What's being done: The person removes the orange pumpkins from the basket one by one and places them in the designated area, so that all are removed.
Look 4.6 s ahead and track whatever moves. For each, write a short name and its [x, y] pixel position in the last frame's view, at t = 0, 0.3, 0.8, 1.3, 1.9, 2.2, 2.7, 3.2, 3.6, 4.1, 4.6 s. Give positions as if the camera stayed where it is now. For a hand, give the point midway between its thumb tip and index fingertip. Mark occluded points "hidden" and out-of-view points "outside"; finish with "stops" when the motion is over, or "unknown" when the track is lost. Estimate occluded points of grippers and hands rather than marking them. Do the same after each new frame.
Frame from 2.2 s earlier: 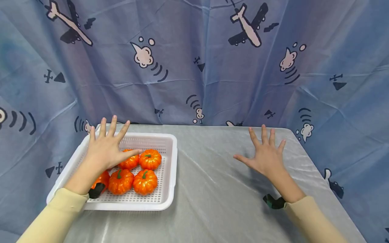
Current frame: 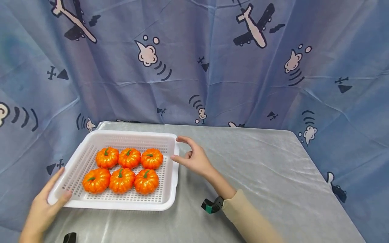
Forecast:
small orange pumpkin: [152, 159] [152, 159] [152, 159] [152, 159] [150, 159] [150, 160] [149, 158] [148, 156] [147, 151] [150, 157] [168, 159]
left hand: [76, 179] [79, 188] [78, 189] [77, 188] stops
right hand: [181, 146] [171, 144] [159, 141] [153, 144] [157, 162] [159, 164] [157, 163] [156, 159] [154, 152] [159, 157] [177, 159]

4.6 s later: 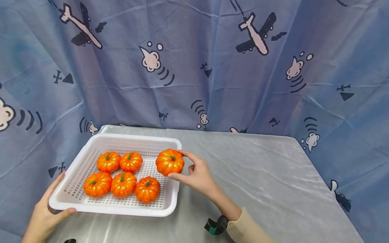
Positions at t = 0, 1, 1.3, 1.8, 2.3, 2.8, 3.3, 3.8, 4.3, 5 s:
small orange pumpkin: [170, 163] [207, 143] [213, 145] [212, 149] stops
right hand: [179, 163] [215, 143] [221, 146] [221, 148] [222, 148] [220, 142] [202, 137] [179, 140] [158, 146] [147, 165]

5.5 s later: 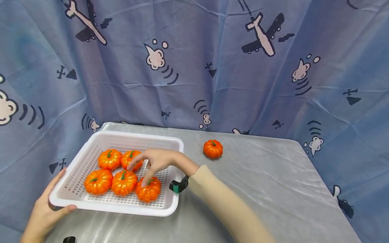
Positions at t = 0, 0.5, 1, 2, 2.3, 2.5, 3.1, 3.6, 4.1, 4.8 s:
small orange pumpkin: [148, 189] [148, 189] [147, 189] [146, 187] [144, 183] [146, 181] [153, 171] [161, 168] [168, 165] [203, 143]
right hand: [142, 177] [155, 184] [157, 184] [155, 184] [153, 180] [155, 178] [162, 171] [169, 168] [178, 165] [211, 144]

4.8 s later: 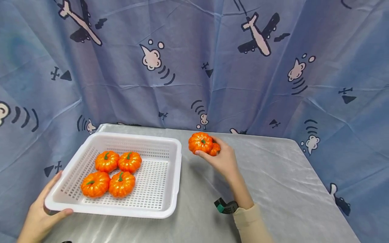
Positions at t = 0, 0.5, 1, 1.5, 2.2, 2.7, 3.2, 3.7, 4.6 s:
small orange pumpkin: [201, 144] [225, 139] [232, 145] [230, 151] stops
right hand: [208, 144] [233, 138] [240, 145] [239, 150] [238, 150] [239, 149] [240, 140] [222, 141] [166, 160]

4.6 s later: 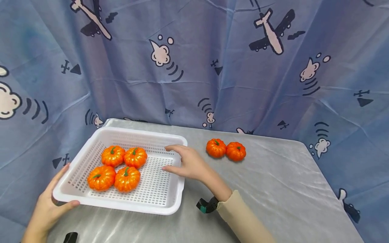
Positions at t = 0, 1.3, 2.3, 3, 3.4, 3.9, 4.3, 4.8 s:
small orange pumpkin: [135, 157] [135, 157] [135, 159] [135, 156] [133, 151] [128, 143] [133, 145] [152, 146]
right hand: [171, 158] [139, 144] [146, 158] [146, 156] [146, 150] [141, 143] [146, 144] [165, 147]

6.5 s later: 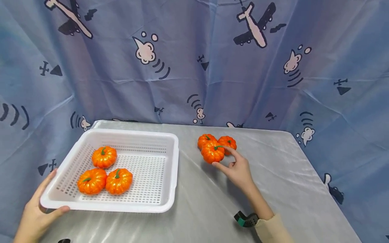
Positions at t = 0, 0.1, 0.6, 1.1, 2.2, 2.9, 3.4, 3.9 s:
small orange pumpkin: [213, 152] [213, 152] [208, 160] stops
right hand: [224, 155] [224, 156] [218, 163] [219, 163] [220, 161] [215, 150] [191, 146] [173, 142]

